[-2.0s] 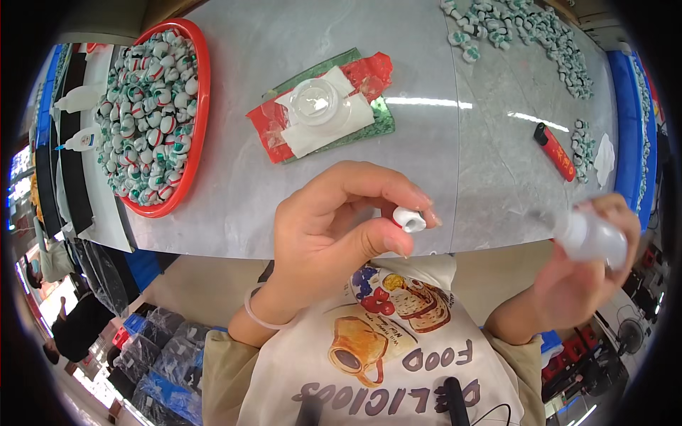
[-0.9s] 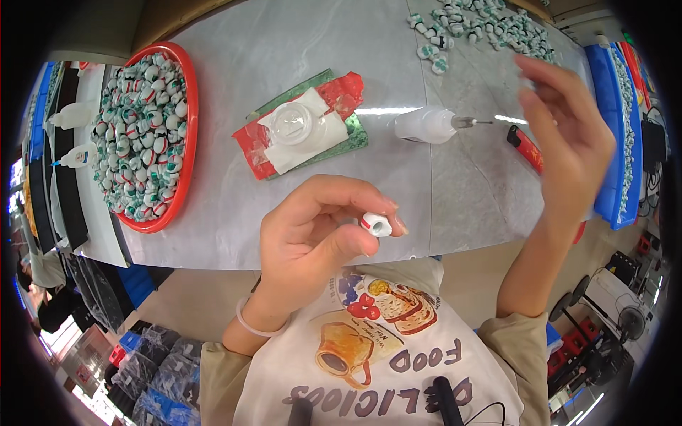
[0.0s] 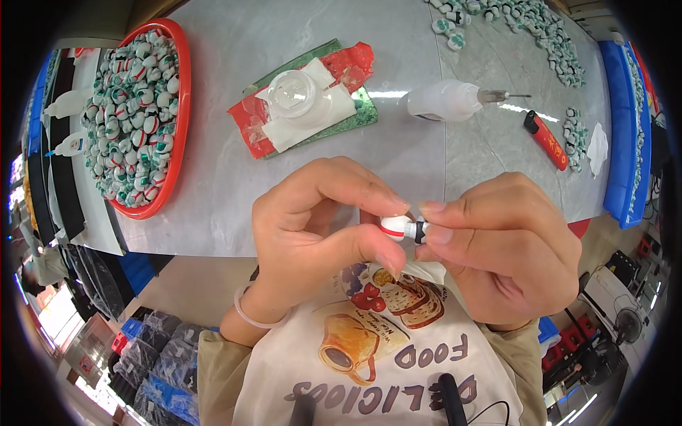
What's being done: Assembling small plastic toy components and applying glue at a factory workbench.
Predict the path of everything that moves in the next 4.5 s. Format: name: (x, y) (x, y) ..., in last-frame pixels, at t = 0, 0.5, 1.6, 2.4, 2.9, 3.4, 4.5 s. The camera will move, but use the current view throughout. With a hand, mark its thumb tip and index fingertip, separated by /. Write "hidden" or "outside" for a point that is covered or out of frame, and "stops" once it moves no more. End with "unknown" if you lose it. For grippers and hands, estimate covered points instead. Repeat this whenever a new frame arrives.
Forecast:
white red-striped toy head: (395, 227) (398, 230) (400, 236) (403, 232) (406, 217) (412, 211) (412, 208)
small black-collared toy body: (419, 231) (417, 234) (416, 238) (421, 236) (426, 230) (432, 223) (422, 225)
left hand: (405, 261)/(385, 207) (404, 258)/(388, 215) (405, 260)/(388, 230) (408, 258)/(401, 220) (408, 243)/(404, 193) (405, 229)/(406, 182) (400, 219)/(405, 185)
right hand: (423, 245)/(449, 235) (425, 244)/(441, 242) (416, 247)/(439, 246) (426, 241)/(444, 249) (409, 256)/(451, 221) (414, 239)/(453, 211) (418, 230)/(447, 223)

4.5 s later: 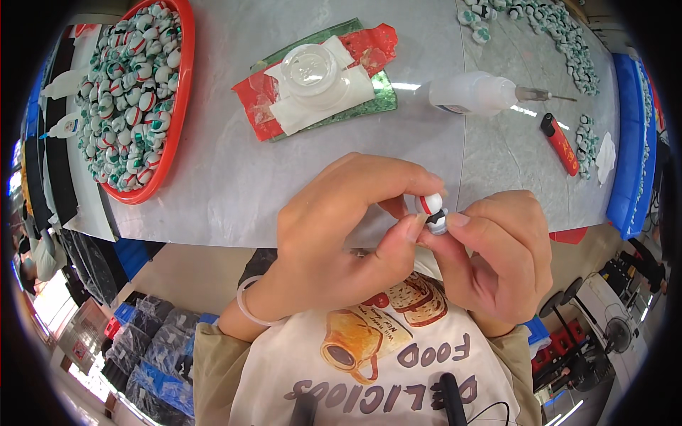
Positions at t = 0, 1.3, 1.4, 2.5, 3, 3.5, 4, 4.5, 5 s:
white red-striped toy head: (428, 203) (408, 227) (408, 225) (437, 209) (440, 209) (445, 211) (458, 228) (230, 141) (93, 104)
small black-collared toy body: (437, 223) hidden hidden (444, 230) (441, 230) (445, 223) (452, 239) (453, 230) (99, 104)
left hand: (413, 215)/(423, 179) (415, 229)/(419, 210) (411, 225)/(421, 209) (409, 214)/(427, 192) (412, 216)/(425, 193) (428, 216)/(427, 196) (438, 254)/(456, 209) (441, 246)/(466, 220) (110, 114)/(90, 97)
right hand: (430, 227)/(466, 223) (436, 239)/(434, 234) (447, 241)/(444, 237) (411, 255)/(462, 214) (406, 249)/(453, 219) (415, 240)/(454, 207) (426, 284)/(465, 233) (449, 286)/(470, 214) (450, 243)/(452, 208)

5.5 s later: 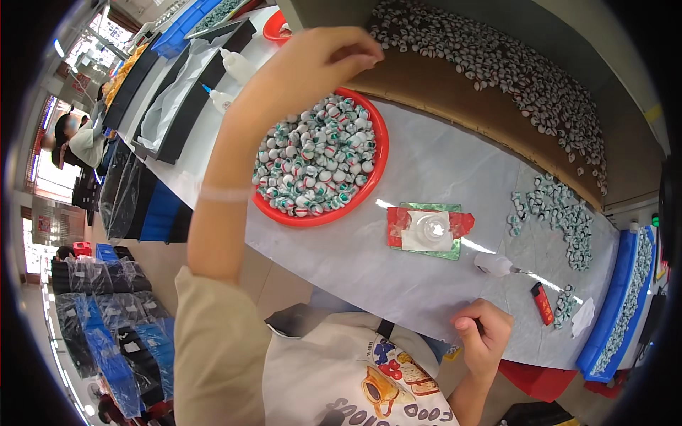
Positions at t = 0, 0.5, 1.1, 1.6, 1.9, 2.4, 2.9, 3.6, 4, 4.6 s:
needle-tip glue bottle: (494, 264) (494, 264) (489, 264) (453, 305) (467, 302) (525, 317) (532, 316) (505, 350) (496, 353) (483, 364)
white red-striped toy head: hidden hidden hidden (433, 301) (431, 290) (455, 304) stops
left hand: (365, 63)/(372, 56) (407, 59)/(408, 49) (416, 314)/(429, 298) (430, 314)/(440, 301) (426, 304)/(433, 287) (449, 316)/(460, 298) (455, 319)/(456, 295) (456, 317)/(457, 299) stops
right hand: (454, 318)/(461, 322) (456, 315)/(458, 321) (493, 285)/(510, 260) (474, 310)/(462, 283) (475, 314)/(468, 291) (530, 334)/(532, 301) (529, 341)/(547, 305) (458, 390)/(515, 340) (448, 387)/(507, 340) (439, 391)/(500, 350)

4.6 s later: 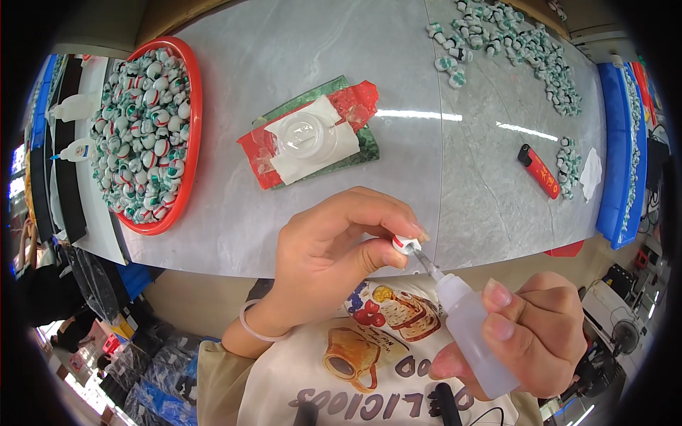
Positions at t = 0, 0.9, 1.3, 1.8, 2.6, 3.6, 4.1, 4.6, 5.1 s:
needle-tip glue bottle: (477, 335) (490, 330) (571, 269) (431, 142) stops
white red-striped toy head: (406, 245) (409, 244) (406, 240) (400, 241) (409, 253) (413, 253) stops
small black-collared toy body: hidden hidden hidden hidden (516, 229) (431, 257) stops
left hand: (410, 251)/(399, 227) (415, 255)/(402, 226) (400, 253)/(408, 221) (405, 251)/(392, 216) (404, 272)/(410, 236) (412, 270)/(404, 243) (406, 271)/(405, 251) (410, 274)/(407, 251) (412, 275)/(408, 251)
right hand: (430, 366)/(500, 320) (432, 372)/(511, 317) (537, 320)/(584, 243) (468, 160)/(468, 115) (496, 244)/(527, 212) (430, 264)/(457, 272) (420, 261)/(453, 269) (421, 260)/(454, 268) (425, 256)/(455, 270)

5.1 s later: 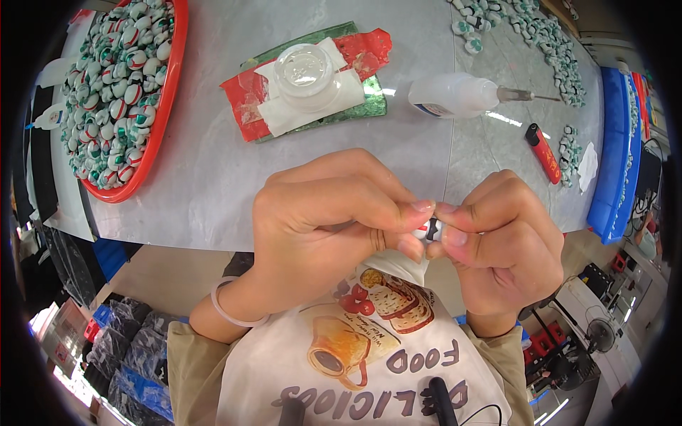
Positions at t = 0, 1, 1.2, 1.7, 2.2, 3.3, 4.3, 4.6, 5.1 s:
needle-tip glue bottle: (456, 96) (456, 96) (456, 96) (456, 96) (456, 96) (543, 190) (531, 299) (515, 315) (512, 317)
white red-striped toy head: (421, 229) (403, 215) (190, 155) hidden hidden hidden hidden hidden hidden
small black-collared toy body: (436, 230) (419, 219) (210, 164) hidden hidden hidden hidden hidden hidden
white red-striped toy head: hidden hidden hidden hidden hidden (394, 214) (419, 203) stops
left hand: (416, 252)/(417, 222) (408, 241)/(425, 192) (200, 179)/(189, 113) (66, 70)/(69, 59) unknown
right hand: (433, 229)/(468, 247) (416, 258)/(426, 228) (433, 247)/(443, 228) (412, 217)/(411, 200) (455, 216)/(457, 209) (557, 213)/(533, 140) (460, 352)/(551, 269) (445, 357)/(551, 287) (441, 365)/(543, 304)

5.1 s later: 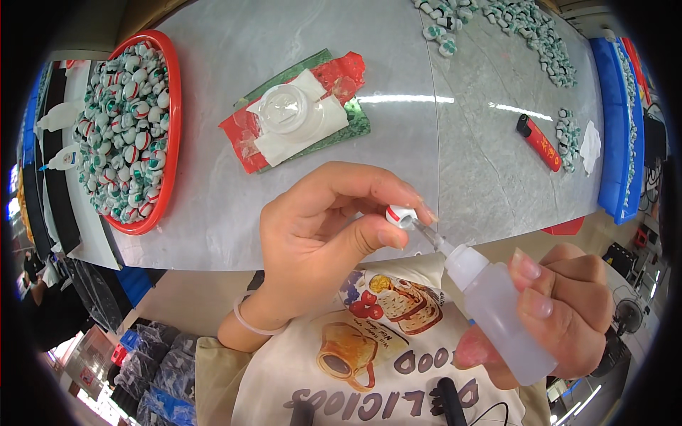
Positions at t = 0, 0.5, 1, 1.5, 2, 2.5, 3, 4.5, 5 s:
needle-tip glue bottle: (501, 314) (485, 325) (493, 318) (571, 173) (432, 103) stops
white red-striped toy head: (401, 217) (400, 215) (401, 214) (401, 211) (398, 209) (392, 215) (405, 220) (421, 224) hidden
small black-collared toy body: hidden hidden hidden hidden hidden (516, 83) (438, 232) (438, 237) hidden
left hand: (423, 242)/(393, 191) (411, 235)/(397, 192) (421, 234)/(389, 187) (396, 233)/(398, 190) (403, 231)/(393, 188) (405, 237)/(384, 188) (406, 245)/(398, 193) (419, 242)/(416, 208) (226, 218)/(227, 193)
right hand: (442, 363)/(528, 300) (432, 361)/(517, 310) (437, 361)/(528, 303) (556, 202)/(577, 155) (499, 74)/(478, 35) (528, 110)/(529, 82) (437, 243)/(465, 223) (423, 261)/(463, 229) (415, 305)/(455, 238)

